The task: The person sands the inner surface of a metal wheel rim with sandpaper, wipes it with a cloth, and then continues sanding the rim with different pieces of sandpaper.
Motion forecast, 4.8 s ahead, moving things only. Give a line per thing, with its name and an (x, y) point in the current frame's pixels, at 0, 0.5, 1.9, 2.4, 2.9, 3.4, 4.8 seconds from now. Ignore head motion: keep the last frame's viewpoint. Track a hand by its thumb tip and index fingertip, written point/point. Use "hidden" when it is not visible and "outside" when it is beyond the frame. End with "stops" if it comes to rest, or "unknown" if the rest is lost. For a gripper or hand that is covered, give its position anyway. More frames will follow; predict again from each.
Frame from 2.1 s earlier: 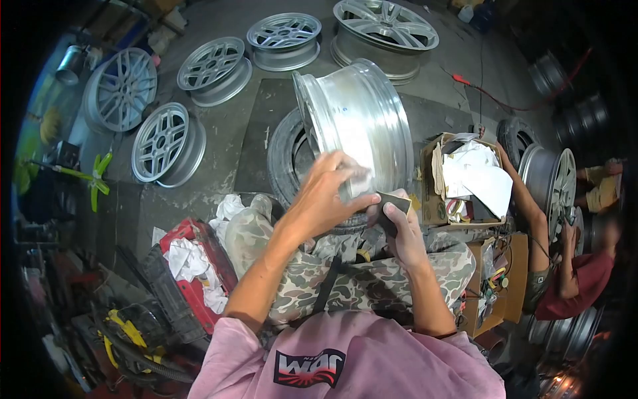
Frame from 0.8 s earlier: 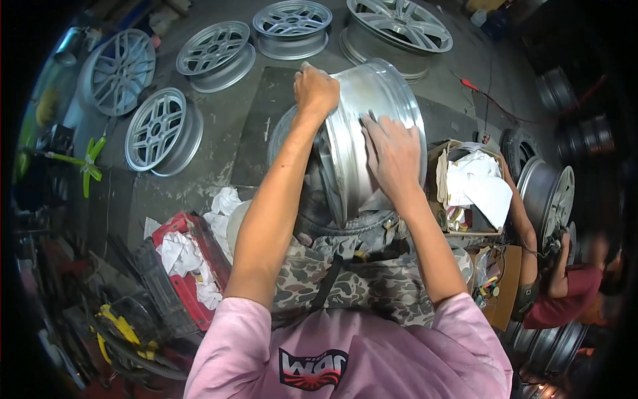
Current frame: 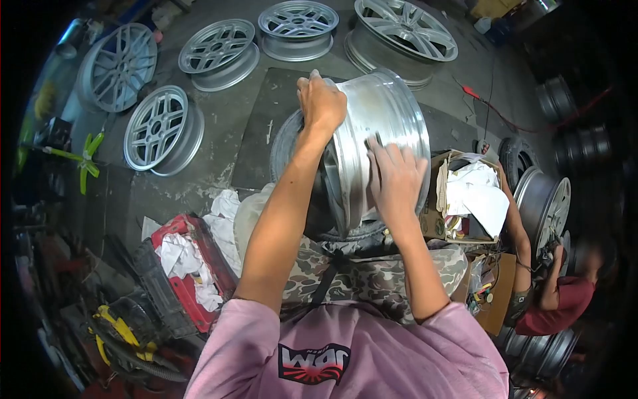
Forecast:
folded piece of sandpaper: (375, 144) (364, 131) (361, 134) (375, 156) (360, 130) (411, 171) (371, 135)
right hand: (377, 161)/(373, 142) (366, 144)/(366, 128) (364, 158)/(362, 137) (379, 172)/(381, 154) (359, 148)/(362, 130) (421, 172)/(401, 170) (379, 155)/(373, 132)

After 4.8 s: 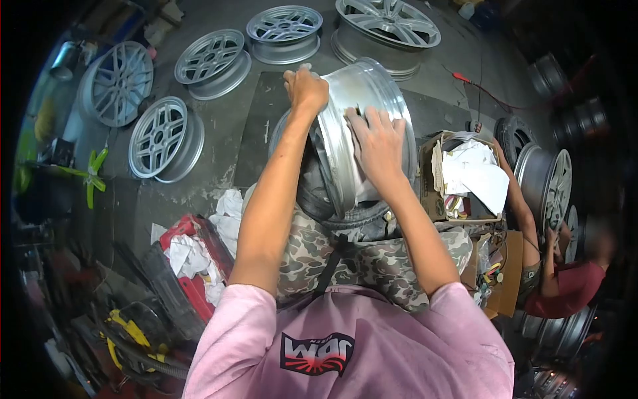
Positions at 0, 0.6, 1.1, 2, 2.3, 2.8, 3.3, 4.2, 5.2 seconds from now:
silver alloy wheel rim: (361, 132) (361, 130) (360, 131) (351, 130) (352, 132) (349, 131) (351, 138) (356, 136) (347, 134)
folded piece of sandpaper: (353, 116) (351, 123) (369, 189) (371, 135) (368, 194) (344, 119) (379, 210) (413, 209) (395, 204)
left hand: (315, 77)/(307, 67) (313, 76)/(307, 66) (308, 76)/(303, 64) (310, 76)/(303, 63) (306, 75)/(300, 63) (306, 74)/(294, 63) (314, 79)/(294, 72) (357, 206)/(332, 194) (341, 208)/(336, 200)
right hand: (364, 134)/(355, 113) (354, 136)/(348, 124) (377, 208)/(372, 188) (375, 156)/(375, 131) (377, 211)/(372, 190) (352, 137)/(341, 112) (380, 225)/(378, 211) (406, 216)/(407, 205) (398, 208)/(394, 206)

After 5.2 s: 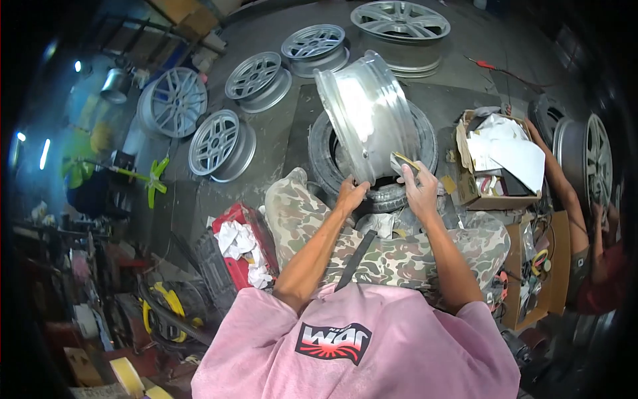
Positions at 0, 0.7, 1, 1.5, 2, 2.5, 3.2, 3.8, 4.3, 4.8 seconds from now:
folded piece of sandpaper: (404, 165) (360, 123) (355, 120) (336, 88) (414, 139) (393, 155) (391, 160) (359, 145) (351, 136) (343, 120)
left hand: (367, 184)/(364, 180) (319, 64)/(316, 75) (324, 73)/(315, 82) (322, 75)/(314, 82) (320, 76)/(313, 81) stops
right hand: (405, 166)/(404, 168) (367, 139)/(364, 123) (359, 137)/(353, 118) (338, 98)/(335, 84) (418, 143)/(411, 144) (401, 157)/(404, 159) (381, 162)/(387, 150) (356, 146)/(355, 140) (348, 134)/(347, 128) (346, 125)/(344, 119)

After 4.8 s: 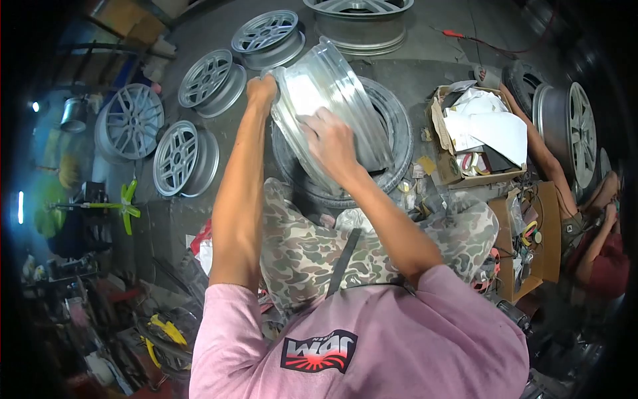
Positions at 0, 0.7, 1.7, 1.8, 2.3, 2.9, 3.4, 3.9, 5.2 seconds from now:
silver alloy wheel rim: (329, 113) (325, 114) (329, 114) (330, 111) (332, 110) (333, 110) (328, 116) (317, 119) (322, 111)
folded piece of sandpaper: (305, 124) (303, 113) (309, 132) (309, 124) (293, 101) (290, 89) (286, 89) (355, 161) (311, 131)
left hand: (269, 73)/(264, 82) (266, 77)/(263, 85) (267, 76)/(263, 82) (270, 77)/(266, 82) (270, 75)/(265, 81) (271, 76)/(266, 82) (269, 79)/(268, 84) (277, 85)/(256, 87) (268, 104)/(282, 97)
right hand: (309, 129)/(306, 122) (298, 116)/(293, 110) (301, 131)/(302, 127) (305, 124)/(301, 120) (291, 104)/(291, 101) (288, 91)/(286, 87) (281, 93)/(286, 90) (352, 165)/(352, 156) (305, 138)/(301, 126)

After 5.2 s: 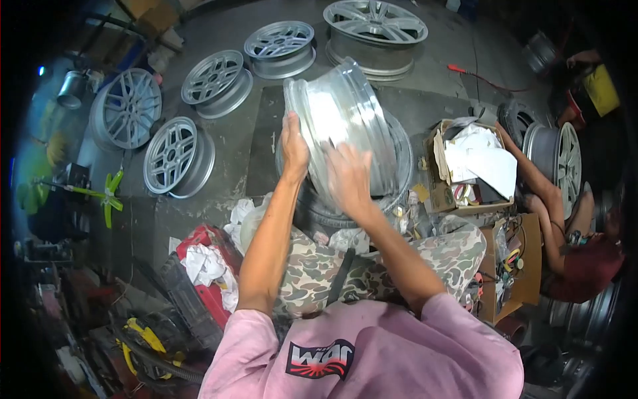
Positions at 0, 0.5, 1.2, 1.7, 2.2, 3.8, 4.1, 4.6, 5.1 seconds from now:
silver alloy wheel rim: (340, 130) (340, 131) (342, 133) (340, 132) (345, 134) (351, 125) (354, 128) stops
folded piece of sandpaper: (332, 148) (320, 118) (341, 172) (324, 145) (352, 169) hidden (352, 143) (360, 163) (356, 153)
left hand: (289, 114)/(301, 110) (289, 111)/(300, 105) (290, 110)/(296, 104) (291, 111)/(299, 106) (301, 113)/(318, 120) (316, 120)/(320, 112) (319, 106)/(336, 124) (318, 107)/(338, 122) (320, 108)/(337, 116)
right hand: (325, 154)/(322, 141) (319, 130)/(314, 120) (347, 187)/(341, 169) (329, 165)/(323, 145) (353, 184)/(351, 164) (352, 158)/(347, 131) (366, 169)/(353, 149) (370, 178)/(357, 160) (365, 171)/(352, 153)

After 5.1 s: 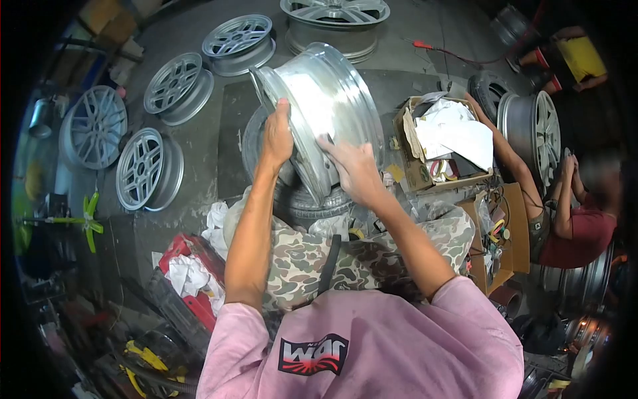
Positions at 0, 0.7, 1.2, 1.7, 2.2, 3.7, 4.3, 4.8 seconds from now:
folded piece of sandpaper: (325, 141) (311, 114) (335, 141) (329, 113) (337, 115) (311, 94) (315, 106) (337, 160)
left hand: (282, 98)/(301, 104) (279, 98)/(303, 110) (282, 98)/(299, 114) (283, 99)/(299, 114) (287, 98)/(301, 114) (281, 97)/(296, 124) (285, 97)/(298, 123) (282, 98)/(298, 118)
right hand: (336, 158)/(321, 141) (328, 142)/(315, 120) (346, 160)/(334, 132) (340, 141)/(329, 110) (351, 140)/(335, 112) (318, 105)/(310, 91) (317, 117)/(310, 104) (350, 171)/(337, 153)

